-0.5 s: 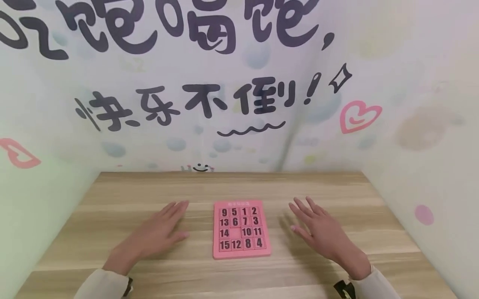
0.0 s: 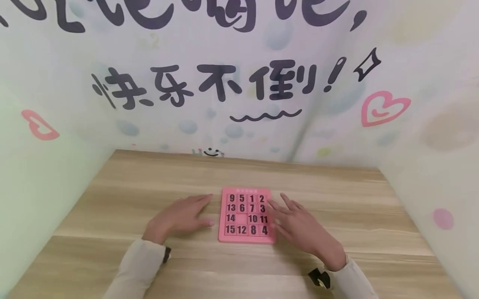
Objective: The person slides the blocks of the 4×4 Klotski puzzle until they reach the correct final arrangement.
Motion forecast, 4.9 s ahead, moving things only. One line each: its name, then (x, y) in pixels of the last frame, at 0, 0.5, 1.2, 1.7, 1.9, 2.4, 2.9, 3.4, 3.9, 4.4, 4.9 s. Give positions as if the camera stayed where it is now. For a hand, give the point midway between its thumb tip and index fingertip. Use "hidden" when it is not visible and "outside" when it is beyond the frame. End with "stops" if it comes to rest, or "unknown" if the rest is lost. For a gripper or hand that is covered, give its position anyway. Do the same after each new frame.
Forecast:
pink tile number 10: (253, 219) (253, 219) (253, 218) (253, 219) (251, 218) (250, 219) (248, 218) (243, 217) stops
left hand: (212, 207) (226, 213) stops
right hand: (268, 217) (256, 227) (252, 228) (250, 229) (250, 229) (249, 229) (246, 228) (241, 229) (245, 223) (267, 220) (266, 223)

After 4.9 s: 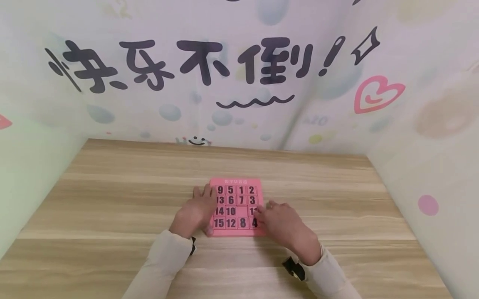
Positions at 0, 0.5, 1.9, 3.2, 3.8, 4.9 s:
pink tile number 11: (254, 212) (254, 213) (242, 212) stops
pink tile number 3: (252, 200) (252, 200) (252, 200) (252, 201) (253, 202) (252, 210)
right hand: (256, 217) (256, 217) (244, 218) (248, 210) (247, 211) (248, 216)

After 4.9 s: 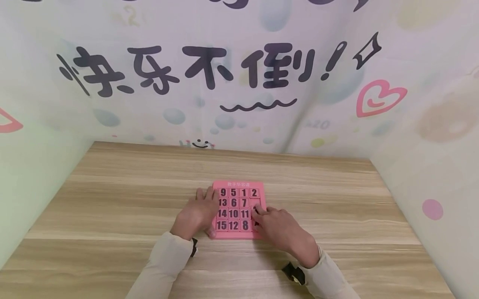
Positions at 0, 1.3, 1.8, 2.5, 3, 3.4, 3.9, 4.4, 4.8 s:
right hand: (251, 218) (258, 225) (257, 227) (255, 221) (254, 217) (252, 216) (253, 216) (255, 236) (254, 232)

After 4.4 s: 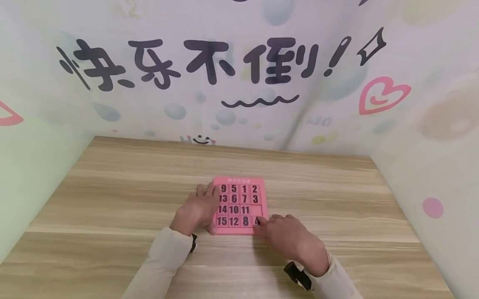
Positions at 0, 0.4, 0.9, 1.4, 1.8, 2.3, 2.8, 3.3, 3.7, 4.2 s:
pink tile number 4: (257, 221) (257, 217) (257, 212) stops
pink tile number 8: (245, 221) (245, 221) (245, 221) (245, 221) (246, 222) (250, 222) (254, 221) (257, 221) hidden hidden
right hand: (256, 233) (254, 228) (253, 223) (256, 221) (247, 232) (252, 233) (252, 234) (256, 231) (238, 229) (237, 232)

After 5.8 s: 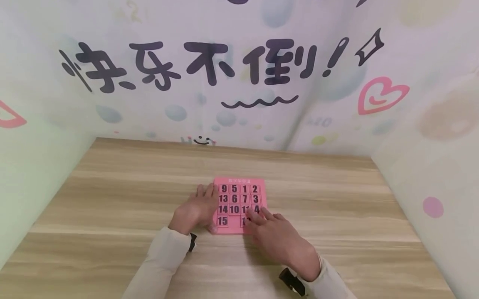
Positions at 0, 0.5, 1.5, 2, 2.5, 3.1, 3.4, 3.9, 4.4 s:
pink tile number 15: (222, 221) (222, 221) (223, 220) (223, 220) (226, 221) (235, 222) (235, 221) hidden hidden
right hand: (245, 229) (227, 229) (225, 231) (225, 230) (230, 231) (240, 232) (240, 231) (221, 222) (221, 223)

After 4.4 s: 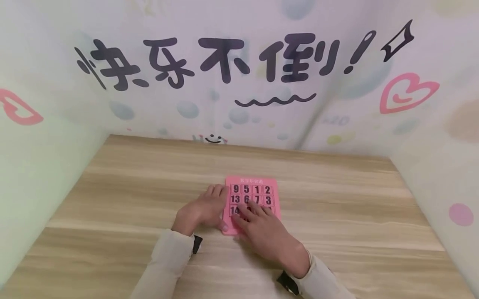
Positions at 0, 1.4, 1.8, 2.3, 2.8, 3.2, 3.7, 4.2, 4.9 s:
pink tile number 14: (235, 210) (235, 219) (235, 220) stops
right hand: (233, 225) (234, 233) (235, 234) (237, 236) (237, 224) (236, 211) (237, 208) (237, 210) (236, 214)

